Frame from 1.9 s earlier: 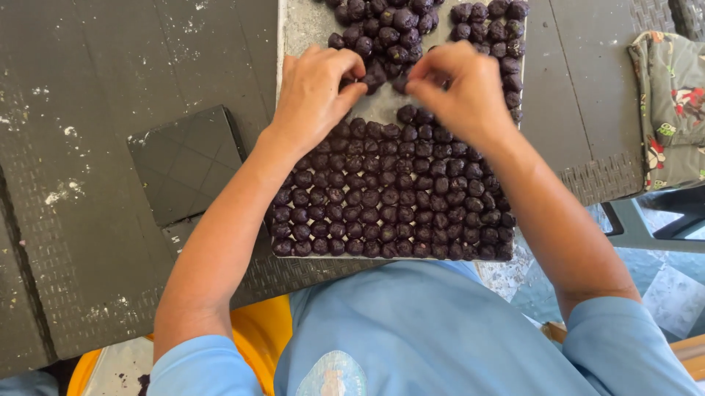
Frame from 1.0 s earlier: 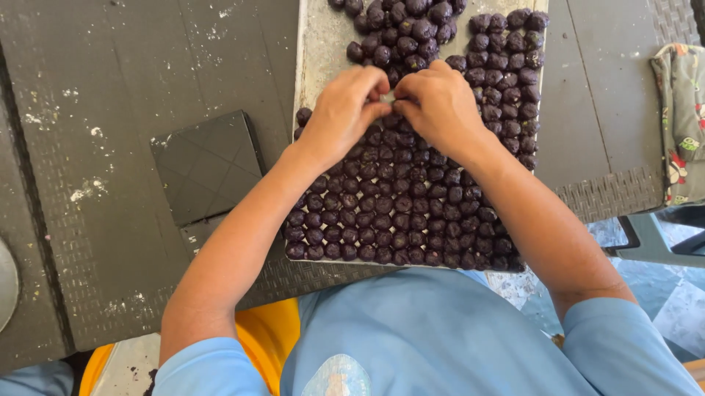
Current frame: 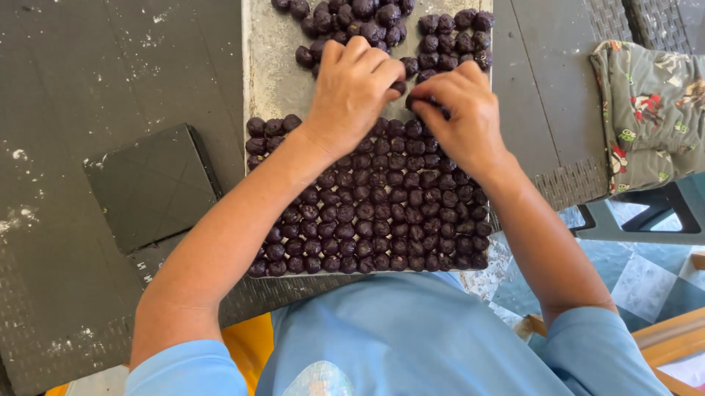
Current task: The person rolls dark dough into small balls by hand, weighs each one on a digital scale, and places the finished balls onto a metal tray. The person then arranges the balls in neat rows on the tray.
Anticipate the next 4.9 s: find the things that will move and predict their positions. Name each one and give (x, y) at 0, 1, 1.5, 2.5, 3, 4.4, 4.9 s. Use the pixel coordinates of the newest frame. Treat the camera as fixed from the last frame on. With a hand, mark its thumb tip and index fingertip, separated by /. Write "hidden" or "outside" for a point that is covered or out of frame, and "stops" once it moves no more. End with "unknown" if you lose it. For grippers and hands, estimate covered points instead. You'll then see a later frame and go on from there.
dark purple dough ball: (305, 55) (305, 55) (305, 55) (305, 55) (305, 55) (305, 55) (306, 78)
dark purple dough ball: (414, 102) (391, 112) hidden hidden hidden hidden hidden
dark purple dough ball: (409, 67) (409, 67) (382, 98) hidden hidden hidden hidden
left hand: (397, 84)/(392, 79) (385, 67)/(390, 62) (357, 69)/(356, 69) (321, 95)/(325, 88) (350, 106)/(354, 91) (344, 117)/(350, 108) (324, 59)/(320, 54)
right hand: (415, 100)/(418, 94) (439, 49)/(431, 40) (389, 91)/(395, 87) (363, 105)/(351, 90) (409, 79)/(402, 74) (362, 119)/(368, 110) (369, 44)/(375, 26)

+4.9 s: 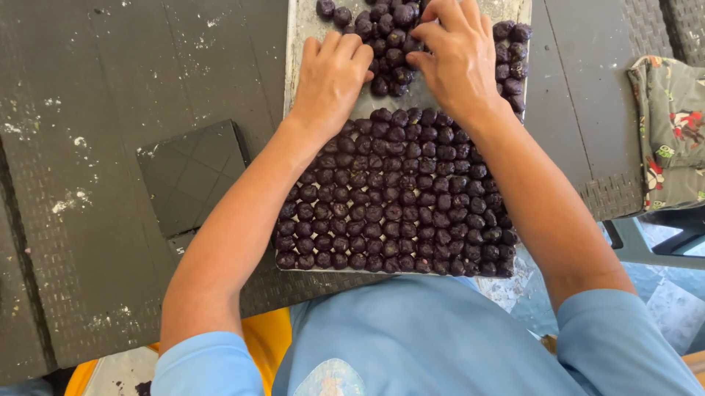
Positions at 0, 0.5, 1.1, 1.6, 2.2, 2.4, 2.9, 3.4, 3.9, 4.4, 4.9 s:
dark purple dough ball: (325, 8) (325, 8) (325, 8) (325, 8) (325, 8) (325, 8) (295, 88) (306, 105) stops
dark purple dough ball: (347, 83) (348, 103) hidden hidden hidden hidden hidden hidden hidden hidden hidden
dark purple dough ball: hidden (342, 60) (323, 73) (309, 101) hidden hidden hidden hidden hidden hidden hidden
dark purple dough ball: hidden (356, 77) (356, 77) (345, 106) hidden hidden hidden hidden hidden hidden hidden
left hand: (366, 66)/(363, 61) (348, 103)/(342, 101) (325, 79)/(320, 66) (315, 114)/(306, 99) (311, 116)/(307, 110) (306, 44)/(315, 43) (290, 83)/(281, 78) (309, 109)/(299, 103) (378, 64)/(400, 46) (425, 80)/(428, 87) (377, 75)/(401, 65)
right hand: (410, 52)/(417, 35) (362, 110)/(367, 107) (363, 60)/(367, 53) (340, 102)/(338, 86) (332, 105)/(336, 108) (356, 69)/(348, 66) (487, 102)/(487, 90) (507, 103)/(505, 94) (434, 45)/(441, 41) (446, 107)/(456, 100) (441, 84)/(429, 82)

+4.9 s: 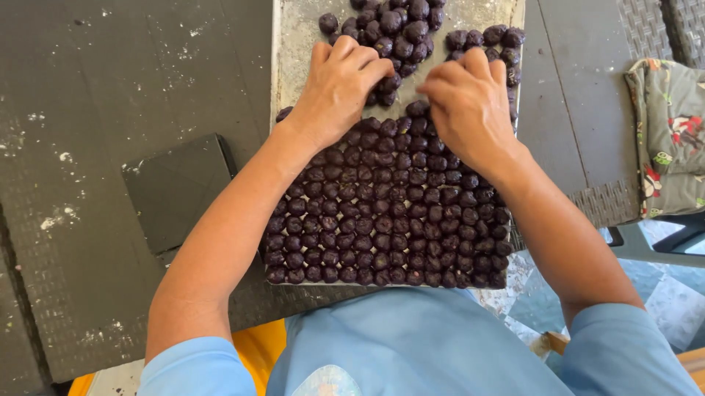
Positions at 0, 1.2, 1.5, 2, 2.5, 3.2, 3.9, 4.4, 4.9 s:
dark purple dough ball: hidden hidden hidden hidden hidden hidden (312, 73) (315, 100) hidden
left hand: (364, 82)/(387, 72) (389, 99)/(382, 91) (388, 119)/(388, 102) (349, 76)/(354, 73) (349, 85)/(345, 75) (367, 76)/(342, 77) (311, 70)/(306, 63) (320, 98)/(316, 96) (351, 107)/(346, 86)
right hand: (429, 91)/(417, 89) (404, 94)/(405, 82) (438, 100)/(438, 96) (391, 111)/(397, 103) (365, 98)/(372, 83) (385, 60)/(383, 53) (364, 61)/(362, 55) (345, 89)/(336, 73) (369, 94)/(368, 87)

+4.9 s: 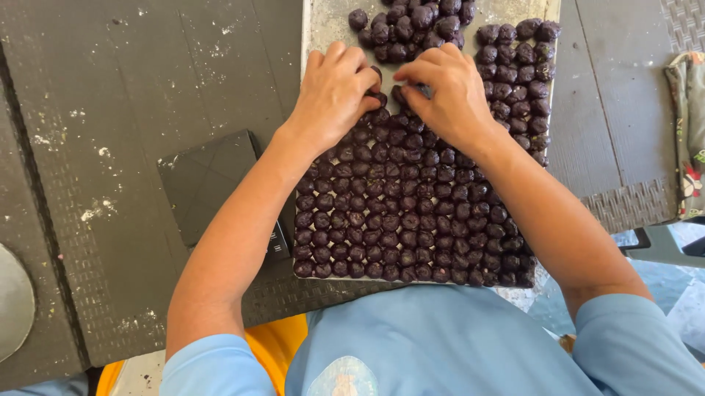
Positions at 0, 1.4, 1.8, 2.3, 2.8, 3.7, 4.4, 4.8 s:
dark purple dough ball: (358, 19) (305, 90) (306, 96) (309, 99) (310, 99) (312, 98) hidden hidden
left hand: (378, 105)/(374, 84) (308, 100)/(299, 86) (310, 101)/(304, 90) (312, 120)/(314, 95) (372, 86)/(374, 87) (420, 77)/(419, 64) (371, 68)/(366, 64) (385, 79)/(384, 69)
right hand: (397, 92)/(396, 85) (317, 83)/(319, 71) (322, 92)/(323, 90) (338, 109)/(339, 113) (490, 82)/(493, 82) (462, 89)/(470, 78) (455, 49)/(454, 27) (439, 40)/(445, 30)

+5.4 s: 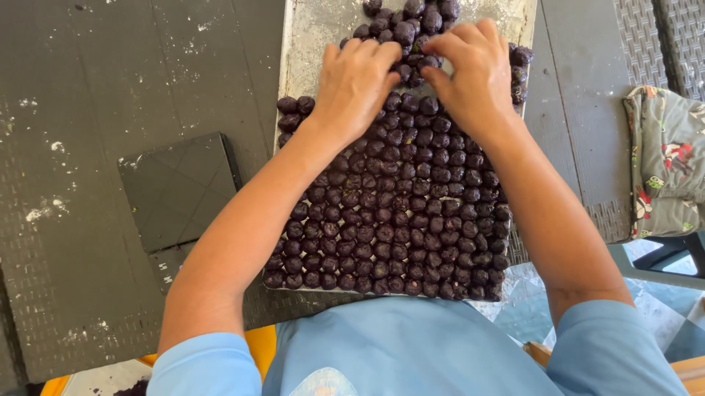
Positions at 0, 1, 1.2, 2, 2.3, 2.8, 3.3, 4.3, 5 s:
dark purple dough ball: (371, 6) (371, 6) (371, 6) (331, 24) (307, 70) (317, 82) hidden hidden hidden
left hand: (397, 79)/(392, 67) (349, 68)/(348, 75) (360, 91)/(359, 93) (342, 31)/(335, 20) (313, 75)/(307, 68) (329, 92)/(322, 86) (355, 49)/(342, 42) (301, 74)/(296, 55) (385, 64)/(386, 63)
right hand: (420, 72)/(425, 61) (377, 88)/(383, 84) (374, 95)/(374, 92) (401, 51)/(405, 24) (345, 94)/(344, 68) (344, 97)/(340, 81) (383, 42)/(380, 23) (382, 58)/(384, 60) (438, 79)/(448, 79)

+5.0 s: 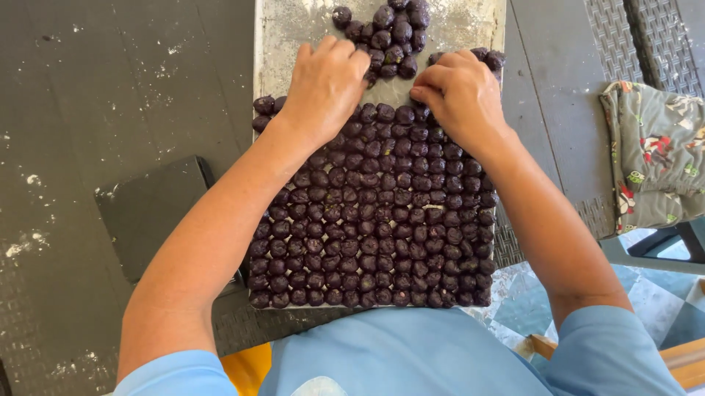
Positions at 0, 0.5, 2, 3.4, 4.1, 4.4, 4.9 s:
dark purple dough ball: (342, 17) (342, 17) (342, 17) hidden (291, 67) (305, 87) hidden
left hand: (356, 78)/(357, 77) (400, 84)/(404, 97) (357, 81)/(358, 85) (336, 24)/(355, 24) (288, 68)/(280, 56) (295, 91)/(299, 92) (330, 26)/(336, 18)
right hand: (411, 90)/(421, 89) (418, 90)/(422, 90) (376, 93)/(387, 85) (397, 24)/(389, 5) (314, 86)/(307, 70) (318, 90)/(310, 82) (361, 46)/(363, 23)

